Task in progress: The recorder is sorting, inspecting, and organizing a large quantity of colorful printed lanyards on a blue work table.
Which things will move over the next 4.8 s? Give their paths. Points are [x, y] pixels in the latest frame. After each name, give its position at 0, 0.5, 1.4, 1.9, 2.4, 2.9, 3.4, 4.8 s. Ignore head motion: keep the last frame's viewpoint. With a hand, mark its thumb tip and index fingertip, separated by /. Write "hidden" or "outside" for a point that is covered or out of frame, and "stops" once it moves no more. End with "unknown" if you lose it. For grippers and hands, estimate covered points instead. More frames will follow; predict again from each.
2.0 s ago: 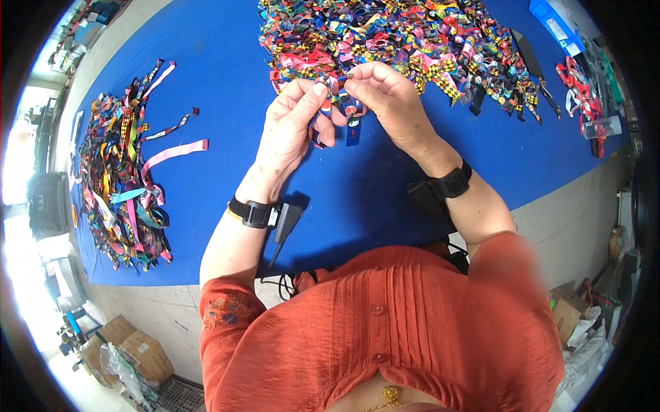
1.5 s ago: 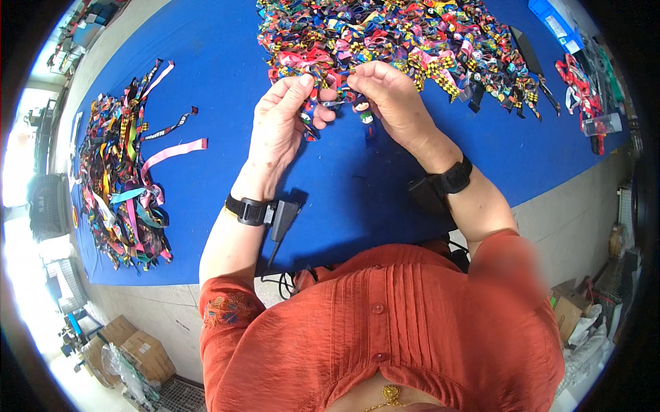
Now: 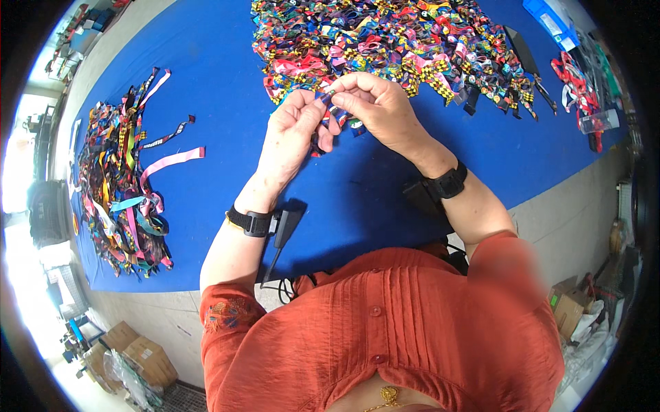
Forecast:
left hand: [319, 101]/[324, 106] [320, 103]/[328, 104] [320, 100]/[322, 95] [336, 117]/[330, 105] [338, 115]/[329, 108] [313, 100]/[311, 101] [324, 113]/[306, 113] [326, 112]/[311, 116]
right hand: [337, 98]/[331, 94] [339, 97]/[339, 83] [340, 95]/[341, 83] [339, 100]/[340, 93] [338, 98]/[337, 102] [335, 117]/[330, 108] [335, 117]/[332, 99] [334, 120]/[332, 96]

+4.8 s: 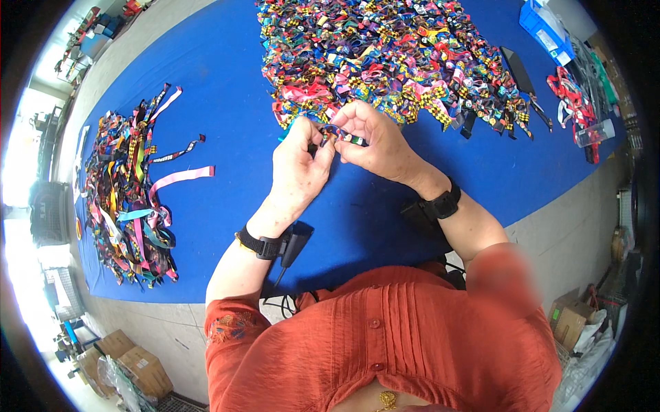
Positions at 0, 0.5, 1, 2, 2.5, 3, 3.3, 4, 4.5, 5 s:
navy cartoon-print lanyard bow: [332, 134] [327, 133] [328, 134] [337, 139] [339, 139] [347, 146] [345, 136] [338, 127] [348, 133] [327, 133]
left hand: [330, 138]/[316, 142] [334, 140]/[316, 140] [333, 142]/[311, 143] [327, 148]/[326, 147] [329, 148]/[328, 147] [341, 155]/[339, 156] [339, 150]/[337, 153] [328, 131]/[331, 124] [321, 135]/[336, 121] [334, 136]/[328, 111]
right hand: [338, 146]/[336, 123] [340, 137]/[335, 120] [338, 140]/[333, 121] [342, 129]/[341, 139] [345, 135]/[344, 135] [349, 134]/[346, 136] [351, 120]/[351, 126] [351, 112]/[350, 112] [351, 116]/[350, 114] [343, 126]/[341, 123]

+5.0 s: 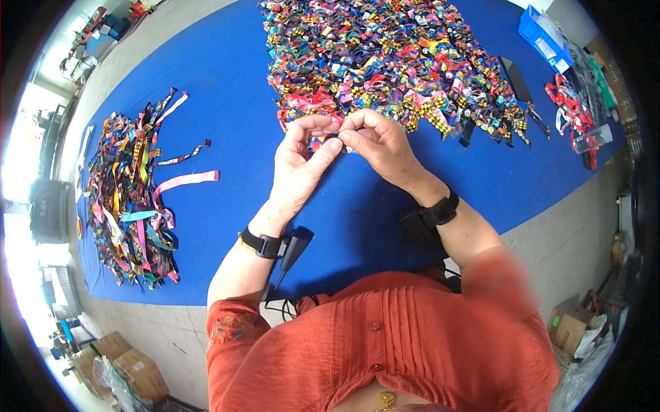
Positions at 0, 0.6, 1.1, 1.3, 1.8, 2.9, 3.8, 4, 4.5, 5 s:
navy cartoon-print lanyard bow: [330, 140] [337, 143] [338, 147] [339, 149] [338, 146] [333, 138] [334, 142] [332, 141] [337, 146] [340, 159]
left hand: [336, 143]/[331, 119] [337, 147]/[324, 123] [337, 149]/[325, 127] [337, 149]/[327, 127] [336, 148]/[326, 129] [320, 132]/[318, 134] [326, 132]/[327, 131] [324, 132]/[325, 132] [329, 139]/[327, 135] [357, 161]/[352, 151]
right hand: [345, 134]/[344, 131] [351, 128]/[345, 127] [348, 140]/[343, 134] [348, 141]/[344, 137] [348, 135]/[347, 133] [348, 131]/[349, 132] [341, 146]/[340, 129] [339, 146]/[340, 133] [344, 137]/[346, 140] [344, 143]/[341, 139]

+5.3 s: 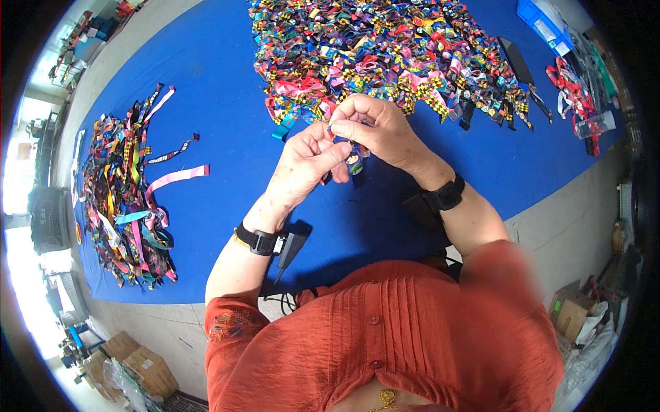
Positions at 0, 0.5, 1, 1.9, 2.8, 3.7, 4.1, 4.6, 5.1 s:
navy cartoon-print lanyard bow: [345, 150] [328, 131] [331, 131] [330, 131] [330, 128] [336, 142] [344, 142] [336, 142] [333, 142]
left hand: [346, 143]/[347, 139] [315, 120]/[313, 124] [328, 129]/[322, 121] [337, 136]/[329, 129] [339, 135]/[331, 120] [342, 145]/[330, 117] [347, 147]/[345, 146] [335, 139]/[335, 136] [333, 143]/[333, 143]
right hand: [337, 127]/[335, 127] [343, 125]/[338, 116] [345, 122]/[344, 117] [341, 121]/[345, 124] [343, 112]/[342, 116] [337, 134]/[338, 134] [338, 124]/[337, 125] [343, 137]/[345, 135] [342, 139]/[347, 136]

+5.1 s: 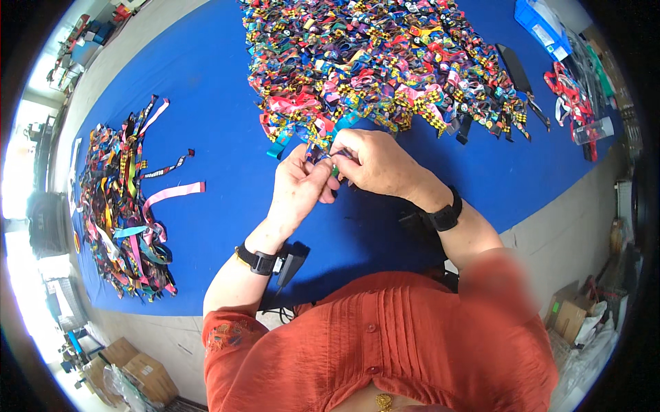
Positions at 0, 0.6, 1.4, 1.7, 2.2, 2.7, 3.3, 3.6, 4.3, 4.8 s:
navy cartoon-print lanyard bow: [329, 159] [331, 147] [375, 111] [376, 111] [376, 111] hidden hidden hidden hidden hidden
right hand: [338, 156]/[343, 152] [345, 144]/[347, 137] [380, 111]/[382, 109] [379, 112]/[381, 109] [379, 111]/[385, 93] [369, 118]/[376, 109] [357, 159]/[364, 151] [357, 163]/[363, 152] [353, 165]/[359, 153] [350, 166]/[357, 154]

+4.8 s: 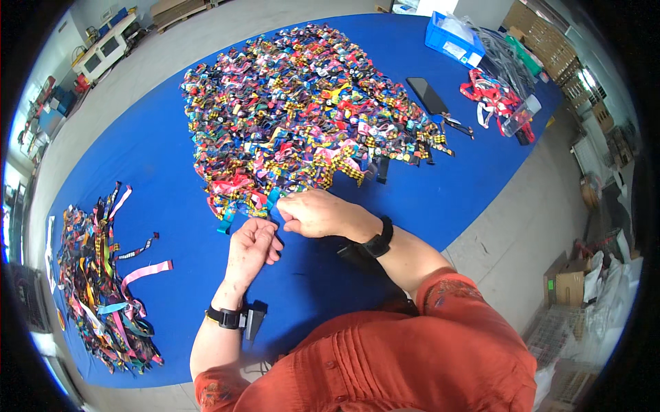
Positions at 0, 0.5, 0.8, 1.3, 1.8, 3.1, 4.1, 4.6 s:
left hand: [271, 225]/[276, 228] [267, 228]/[273, 233] [266, 233]/[271, 238] [265, 246]/[266, 251] [278, 277]/[280, 277] [282, 262]/[285, 268] [285, 247]/[286, 256] [205, 237]/[210, 240]
right hand: [288, 228]/[292, 217] [284, 230]/[289, 218] [285, 231]/[289, 218] [286, 232]/[290, 219] [288, 233]/[290, 218] [290, 230]/[294, 216] [298, 221]/[302, 211] [301, 213]/[304, 205]

